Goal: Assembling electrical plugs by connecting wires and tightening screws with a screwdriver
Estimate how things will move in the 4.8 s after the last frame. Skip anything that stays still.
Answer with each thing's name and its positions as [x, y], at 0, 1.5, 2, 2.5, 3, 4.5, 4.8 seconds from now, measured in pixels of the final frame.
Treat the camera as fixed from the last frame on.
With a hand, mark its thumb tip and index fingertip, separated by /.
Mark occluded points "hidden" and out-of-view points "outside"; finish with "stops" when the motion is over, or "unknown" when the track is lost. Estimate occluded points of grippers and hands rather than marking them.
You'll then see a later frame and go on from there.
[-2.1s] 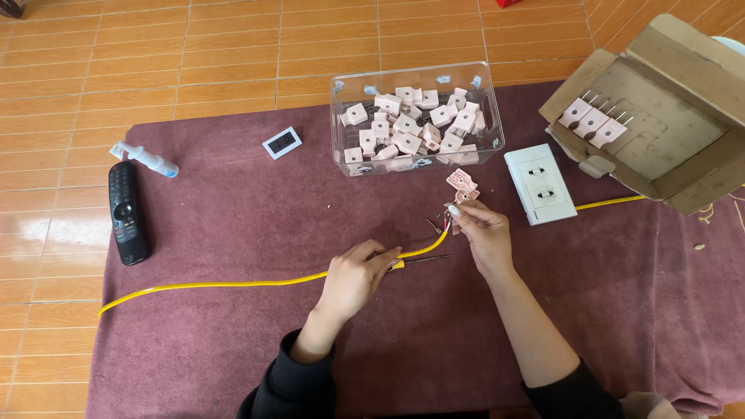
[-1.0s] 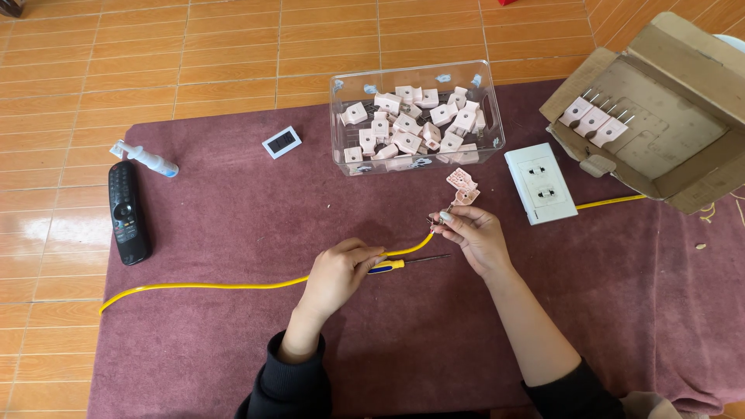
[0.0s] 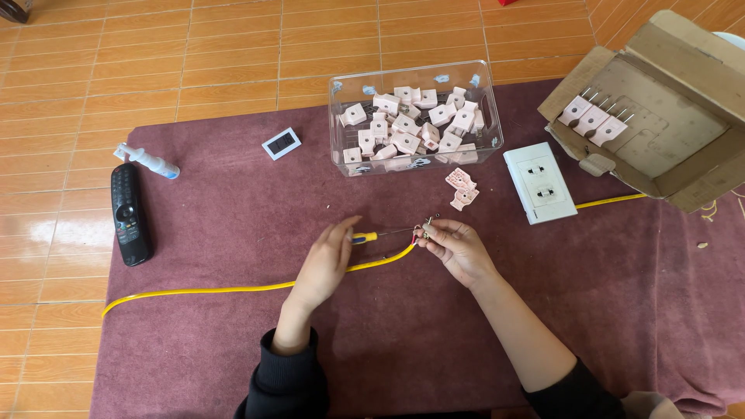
left hand: [349, 237]/[361, 222] [364, 244]/[366, 236] [364, 247]/[367, 241] [361, 246]/[365, 247] [362, 247]/[367, 248] [358, 241]/[362, 243] [361, 241]/[366, 248]

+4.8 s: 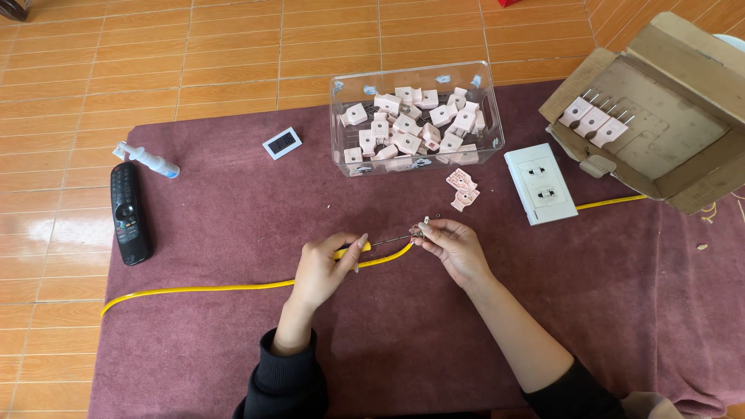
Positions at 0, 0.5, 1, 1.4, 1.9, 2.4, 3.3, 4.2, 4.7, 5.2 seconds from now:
yellow and blue screwdriver: [368, 246] [368, 243] [367, 244] [367, 243] [360, 254] [388, 267] [385, 263] [387, 259] [401, 264] [401, 267]
left hand: [360, 241]/[365, 248] [367, 248]/[373, 240] [358, 243]/[366, 227] [359, 239]/[370, 222] [375, 254]/[376, 235] [390, 259]/[400, 249] [386, 255]/[397, 239] [385, 260]/[401, 242] [388, 263]/[407, 255] [387, 267]/[406, 259]
right hand: [427, 228]/[425, 225] [424, 231]/[423, 227] [424, 229]/[422, 226] [424, 230]/[423, 227] [428, 228]/[425, 224] [423, 239]/[424, 234] [420, 238]/[415, 228] [420, 234]/[417, 224] [424, 231]/[419, 223] [421, 239]/[414, 234]

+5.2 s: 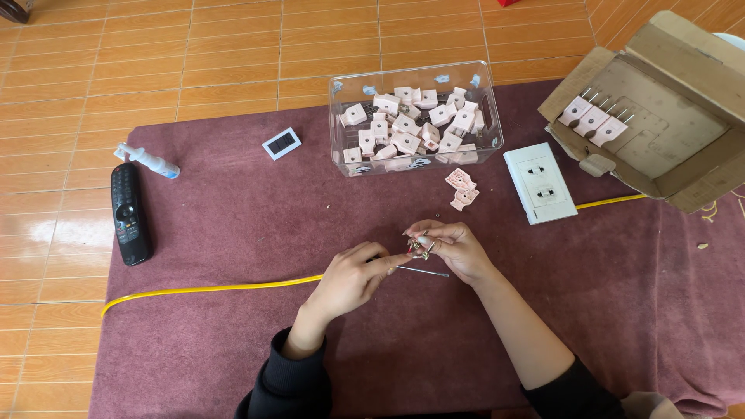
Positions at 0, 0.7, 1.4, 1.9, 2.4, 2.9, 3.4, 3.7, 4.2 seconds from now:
yellow and blue screwdriver: [402, 267] [396, 273] [366, 241] stops
left hand: [388, 267]/[407, 259] [393, 277]/[411, 266] [369, 252]/[366, 237] [365, 251]/[367, 237] [357, 246]/[363, 246] [358, 246]/[362, 248] [365, 249]/[371, 231] [370, 253]/[370, 222] [353, 238]/[360, 220]
right hand: [422, 239]/[414, 233] [420, 238]/[413, 231] [435, 216]/[431, 207] [429, 223]/[424, 214] [427, 226]/[422, 216] [423, 228]/[419, 220] stops

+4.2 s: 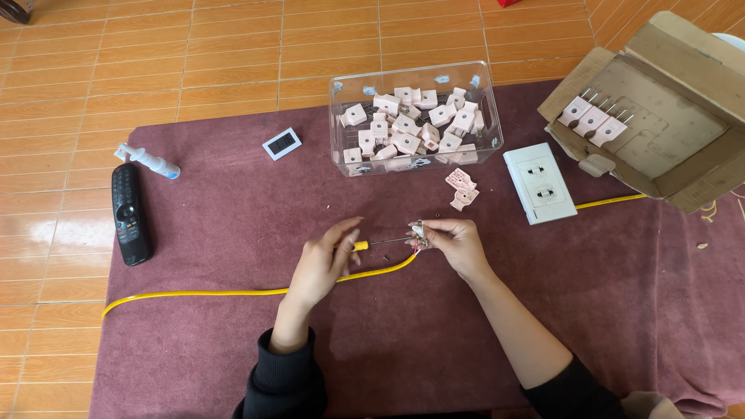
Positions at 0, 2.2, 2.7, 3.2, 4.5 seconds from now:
yellow and blue screwdriver: [364, 244] [332, 236] stops
pink plug housing half: [460, 179] [460, 179] [460, 179] [460, 179] [435, 211]
right hand: [421, 230]/[418, 221] [422, 226]/[419, 219] [428, 228]/[422, 218] [443, 212]/[443, 203] [436, 219]/[451, 208]

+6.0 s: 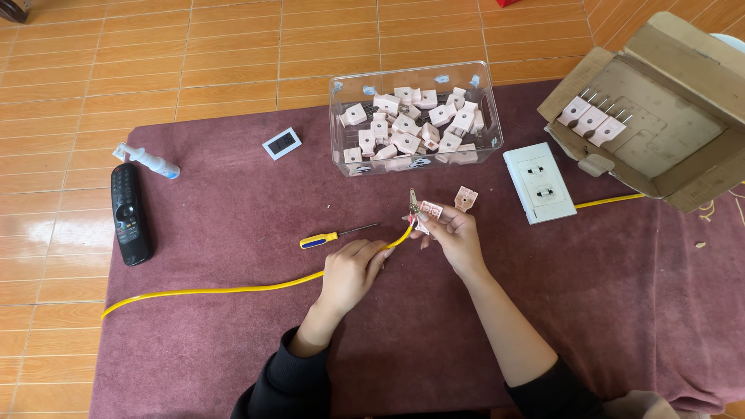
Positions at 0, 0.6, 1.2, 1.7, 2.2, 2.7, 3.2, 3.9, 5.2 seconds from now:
yellow cable with metal plug pins: [268, 287] [267, 293] [267, 290] [267, 293] [267, 296] [260, 312] [260, 315] stops
pink plug housing half: [428, 214] [424, 212] [419, 219] [417, 221] [413, 225] [387, 248] [386, 254] stops
right hand: [421, 216]/[420, 204] [421, 225]/[418, 197] [413, 226]/[413, 206] [416, 219]/[412, 211] [411, 222]/[404, 215] [385, 248]/[376, 241] [383, 260]/[374, 251] [384, 258]/[373, 257] [382, 259]/[375, 258]

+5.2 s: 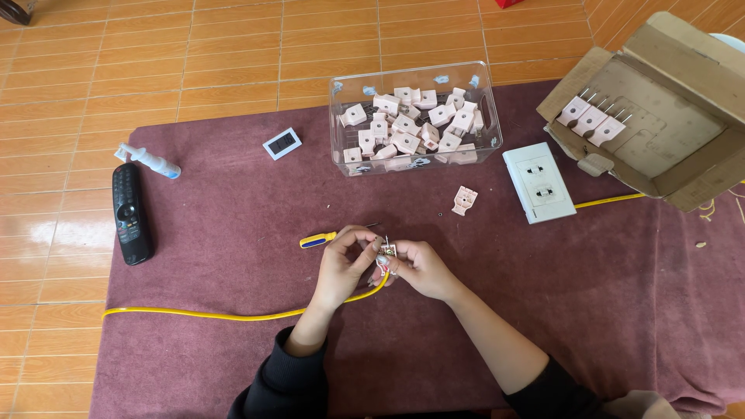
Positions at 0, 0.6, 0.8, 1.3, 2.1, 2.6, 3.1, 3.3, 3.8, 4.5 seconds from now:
yellow cable with metal plug pins: [261, 318] [261, 317] [261, 306] [261, 308] [268, 280] [266, 297] [264, 302] stops
pink plug housing half: [387, 255] [387, 255] [393, 243] [392, 249] [444, 207] [416, 225] [403, 237] stops
pink plug housing half: [464, 200] [464, 200] [464, 200] [464, 200] [423, 216] [398, 225] [373, 233] [367, 234] [376, 235] [381, 238]
left hand: [379, 246]/[378, 241] [381, 246]/[384, 236] [388, 255]/[384, 229] [397, 268]/[392, 257] [366, 251]/[376, 240] [382, 253]/[383, 231] [373, 242]/[368, 238] [369, 237]/[363, 232] [372, 241]/[362, 230] [385, 251]/[382, 220]
right hand: [383, 260]/[376, 258] [385, 260]/[376, 256] [389, 247]/[381, 241] [386, 253]/[380, 247] [437, 205]/[445, 204] [410, 228]/[411, 225] [398, 238]/[393, 233] [399, 237]/[393, 231] [393, 236]/[385, 235] [396, 236]/[390, 239]

